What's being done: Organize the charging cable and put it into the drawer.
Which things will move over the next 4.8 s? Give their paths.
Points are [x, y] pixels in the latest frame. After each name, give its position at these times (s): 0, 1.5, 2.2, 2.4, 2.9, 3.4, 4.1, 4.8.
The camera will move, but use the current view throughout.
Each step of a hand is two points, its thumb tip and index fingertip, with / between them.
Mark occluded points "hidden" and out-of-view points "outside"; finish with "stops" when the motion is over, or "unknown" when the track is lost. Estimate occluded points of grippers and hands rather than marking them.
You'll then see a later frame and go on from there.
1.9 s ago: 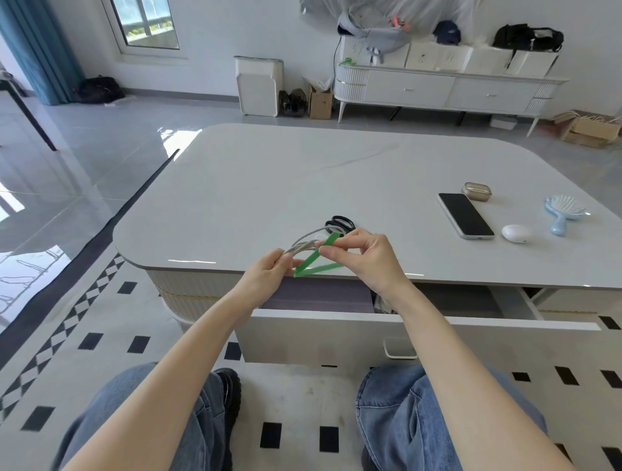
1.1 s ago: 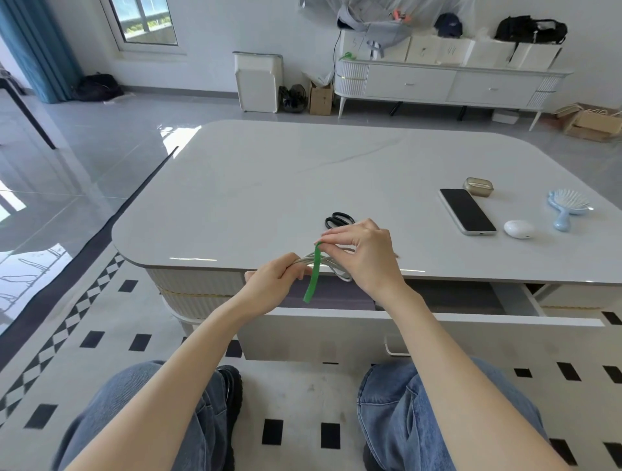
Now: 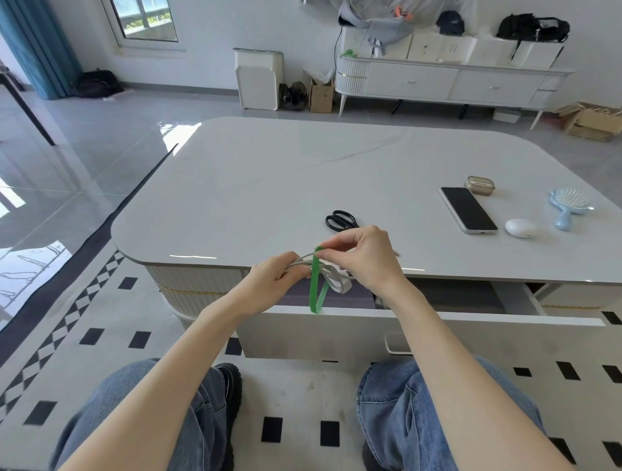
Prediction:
white charging cable with plug adapter: [323, 266] [308, 252] [307, 245] [307, 245] [306, 243] [305, 243] [305, 241] [300, 231]
green velcro cable tie: [315, 279] [295, 271] [289, 265] [289, 260] stops
left hand: [307, 265]/[294, 280] [298, 250]/[297, 264] [294, 243]/[293, 242] [294, 242]/[287, 245] [293, 239]/[292, 235] [292, 239]/[286, 228] [292, 236]/[294, 235] [282, 227]/[286, 225]
right hand: [317, 253]/[318, 250] [313, 260]/[324, 268] [310, 255]/[300, 228] [310, 253]/[300, 231] [310, 251]/[315, 226] [310, 251]/[299, 231] [310, 251]/[316, 222] [295, 274]/[291, 269]

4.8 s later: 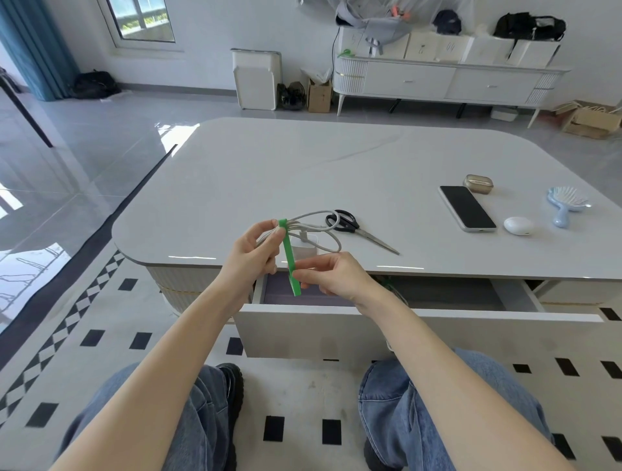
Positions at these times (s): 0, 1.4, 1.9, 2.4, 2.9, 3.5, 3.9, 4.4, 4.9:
white charging cable with plug adapter: [301, 230] [301, 283] [308, 285] [299, 265] [304, 269] [299, 258] [283, 244] [282, 224] [290, 219]
green velcro cable tie: [290, 255] [305, 250] [318, 241] [309, 245] [311, 241] [312, 250] [291, 244] [281, 246] [284, 243]
left hand: [283, 227]/[287, 225] [290, 266]/[300, 272] [294, 274]/[299, 270] [287, 253]/[287, 251] [291, 254]/[291, 254] [287, 248]/[287, 234] [270, 234]/[274, 228] [263, 219]/[265, 215] [268, 223]/[277, 220]
right hand: [296, 273]/[292, 268] [318, 240]/[303, 236] [306, 252]/[327, 240] [305, 242]/[306, 237] [311, 239]/[309, 233] [303, 247]/[303, 242] [300, 250]/[301, 252] [299, 268]/[288, 268] [297, 275]/[292, 271]

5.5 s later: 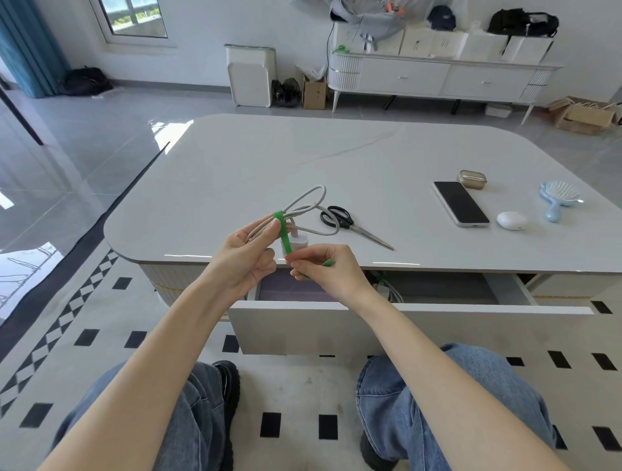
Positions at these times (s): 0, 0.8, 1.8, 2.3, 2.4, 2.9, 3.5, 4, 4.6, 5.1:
white charging cable with plug adapter: [294, 216] [294, 212] [269, 267] [300, 295] [300, 296] [300, 296] [299, 291] [303, 284] [297, 269] [266, 219]
green velcro cable tie: [285, 236] [284, 230] [278, 247] [296, 270] [300, 268] [302, 263] [304, 261] [304, 254] [295, 247] [267, 223]
left hand: [277, 222]/[289, 219] [281, 218]/[289, 225] [260, 262]/[281, 252] [291, 289]/[302, 281] [291, 291]/[303, 282] [291, 292]/[301, 282] [288, 286]/[294, 276] [291, 282]/[286, 267] [291, 267]/[286, 261] [258, 223]/[253, 222]
right hand: [294, 262]/[287, 257] [300, 242]/[296, 240] [317, 237]/[292, 246] [308, 257]/[302, 255] [304, 253]/[299, 256] [304, 265]/[296, 263] [312, 248]/[312, 244] [311, 237]/[311, 233] [304, 237]/[300, 230] [302, 245]/[296, 242]

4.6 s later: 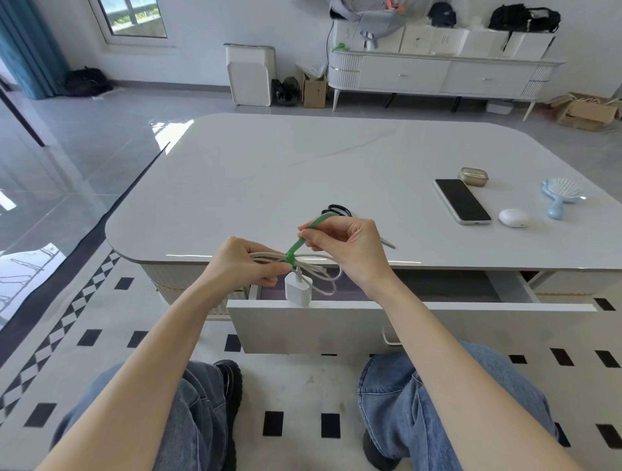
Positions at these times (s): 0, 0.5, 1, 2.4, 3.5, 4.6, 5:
white charging cable with plug adapter: [298, 268] [266, 218] [270, 212] [289, 215] [299, 283] [307, 299] [300, 290]
green velcro cable tie: [296, 246] [268, 223] [273, 234] [275, 227] [296, 266] [301, 281] [299, 267]
left hand: [292, 266]/[287, 260] [259, 222]/[254, 222] [259, 220]/[260, 219] [274, 220]/[260, 238] [286, 276]/[289, 270] [296, 295]/[300, 287] [293, 286]/[285, 281]
right hand: [304, 235]/[301, 229] [303, 244]/[297, 241] [298, 267]/[299, 257] [302, 242]/[305, 224] [318, 254]/[309, 242] [299, 266]/[301, 265] [304, 248]/[310, 248]

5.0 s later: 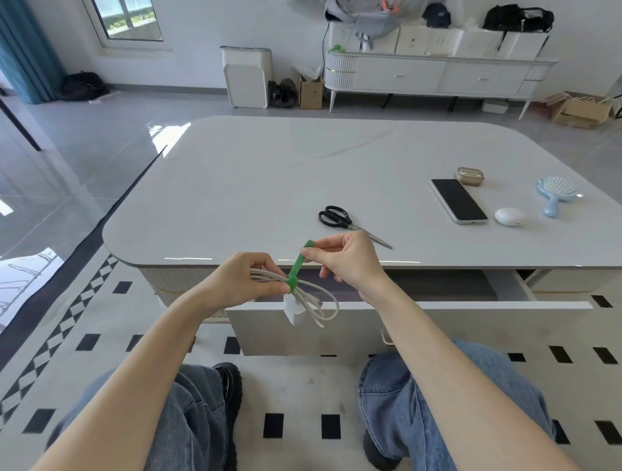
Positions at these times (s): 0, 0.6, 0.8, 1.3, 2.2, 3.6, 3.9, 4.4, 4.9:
white charging cable with plug adapter: [297, 291] [290, 267] [280, 252] [283, 239] [286, 238] [297, 232] [294, 235] [291, 240] [298, 252]
green velcro cable tie: [296, 269] [288, 254] [281, 242] [284, 229] [291, 237] [287, 235] [285, 237] [283, 241] [292, 251]
left hand: [291, 288]/[283, 283] [288, 264]/[283, 259] [280, 248]/[276, 245] [280, 238]/[275, 232] [285, 236]/[285, 233] [285, 229]/[288, 234] [282, 229]/[282, 237] [282, 232]/[281, 240] [292, 243]/[291, 253]
right hand: [301, 250]/[307, 249] [296, 245]/[297, 241] [291, 247]/[291, 240] [312, 222]/[297, 225] [298, 248]/[298, 242] [287, 242]/[314, 236] [286, 241]/[310, 251] [290, 247]/[318, 259] [294, 257]/[307, 237]

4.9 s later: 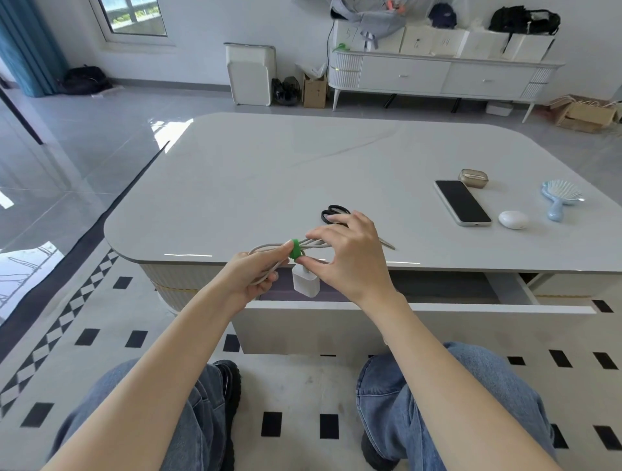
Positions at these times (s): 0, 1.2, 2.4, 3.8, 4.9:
white charging cable with plug adapter: [301, 251] [318, 256] [395, 284] [415, 283] [409, 286]
green velcro cable tie: [295, 250] [321, 249] [403, 278] [424, 285] [418, 289]
white coffee table drawer: [402, 323] [402, 323] [413, 347] stops
left hand: [295, 242]/[294, 252] [292, 214]/[303, 231] [327, 327]/[288, 319] [294, 337]/[296, 319] [289, 329]/[301, 325]
right hand: [297, 256]/[310, 236] [318, 258]/[316, 265] [409, 281]/[410, 281] [430, 304]/[431, 302] [424, 304]/[429, 298]

